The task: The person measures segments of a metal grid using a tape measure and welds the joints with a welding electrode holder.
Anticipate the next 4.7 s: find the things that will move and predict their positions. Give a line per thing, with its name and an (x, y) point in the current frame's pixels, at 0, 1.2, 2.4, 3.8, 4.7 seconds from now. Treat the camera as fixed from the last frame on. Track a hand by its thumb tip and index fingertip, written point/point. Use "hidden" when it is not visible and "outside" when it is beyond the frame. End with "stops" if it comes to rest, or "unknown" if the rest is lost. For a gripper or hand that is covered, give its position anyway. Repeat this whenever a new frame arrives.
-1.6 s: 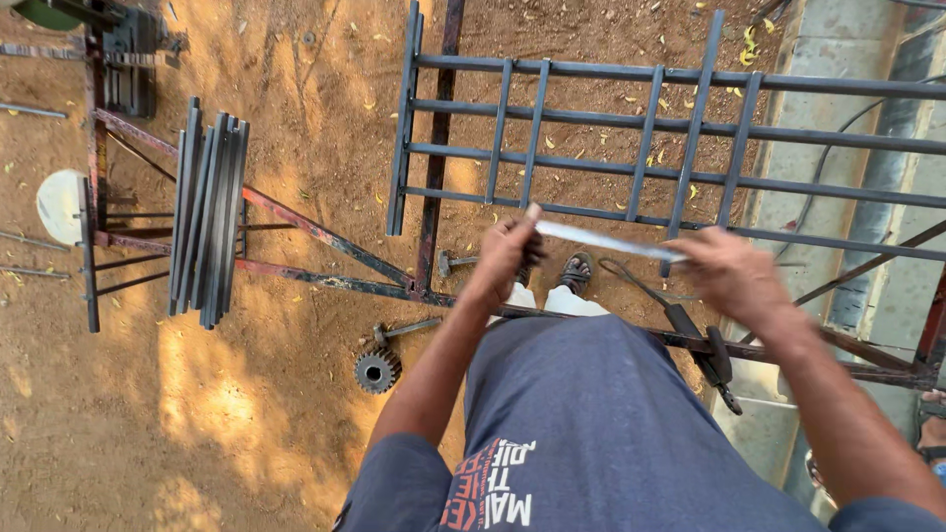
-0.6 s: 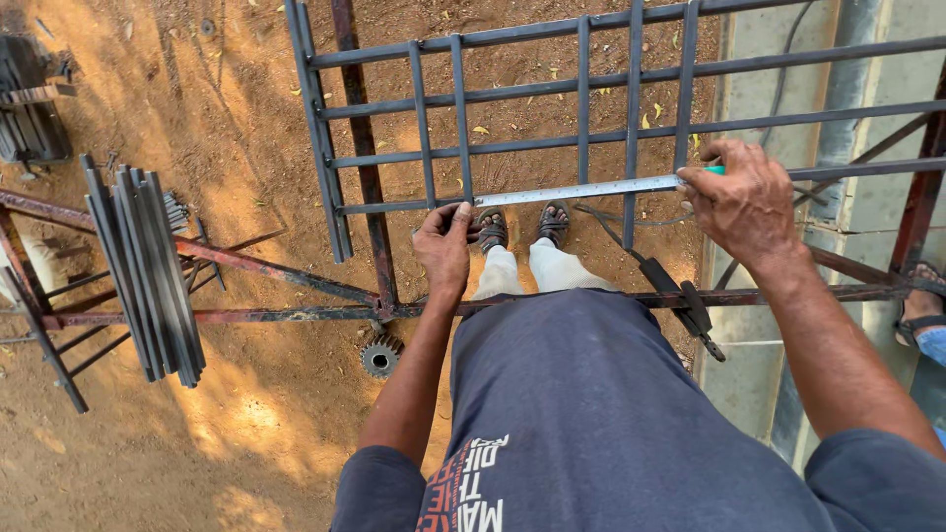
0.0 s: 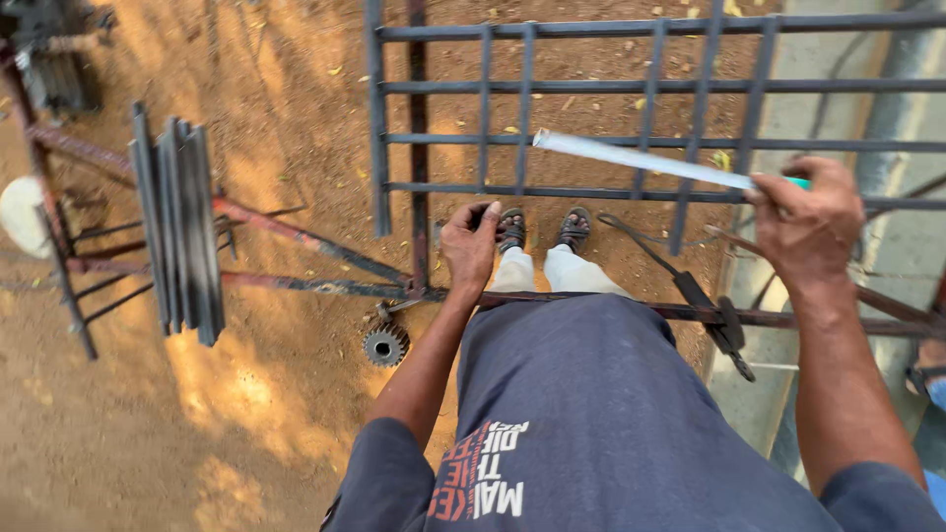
green tape measure: (789, 185) (634, 171) hidden hidden hidden
black welding electrode holder: (718, 322) (718, 322) (761, 288) (624, 272) (608, 274)
left hand: (495, 205)/(495, 205) (493, 210)/(493, 208) (527, 91)/(506, 77) (518, 75)/(489, 54) (501, 54)/(495, 53)
right hand: (748, 199)/(750, 187) (609, 186)/(610, 176) (754, 277)/(736, 282) (566, 307)/(639, 241) (548, 314)/(619, 249)

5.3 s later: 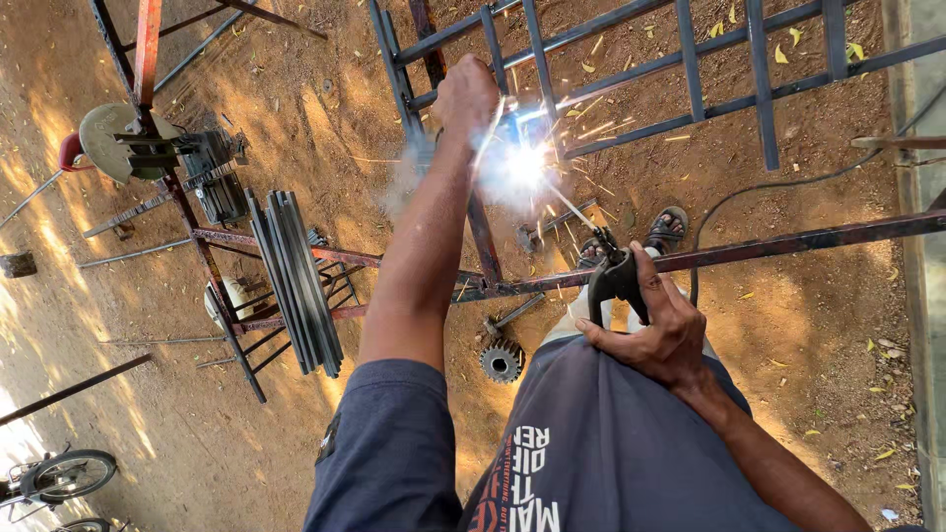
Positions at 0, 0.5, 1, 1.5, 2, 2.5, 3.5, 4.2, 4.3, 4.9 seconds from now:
black welding electrode holder: (615, 276) (613, 279) (614, 276) (655, 268) (640, 266) (635, 262) (629, 263) (626, 264) (625, 262) outside
left hand: (483, 77)/(483, 80) (477, 70)/(483, 76) (503, 79)/(482, 69) (479, 67)/(471, 67) (506, 82)/(495, 76) (519, 79)/(504, 74) (502, 63)/(502, 59) (499, 46)/(497, 55) (483, 52)/(487, 72) (487, 85)/(478, 76)
right hand: (585, 324)/(638, 241) (583, 330)/(635, 243) (583, 324)/(638, 237) (605, 313)/(687, 235) (598, 315)/(668, 236) (591, 312)/(660, 231) (589, 313)/(652, 226) (591, 312)/(650, 220) (595, 311)/(656, 220) outside

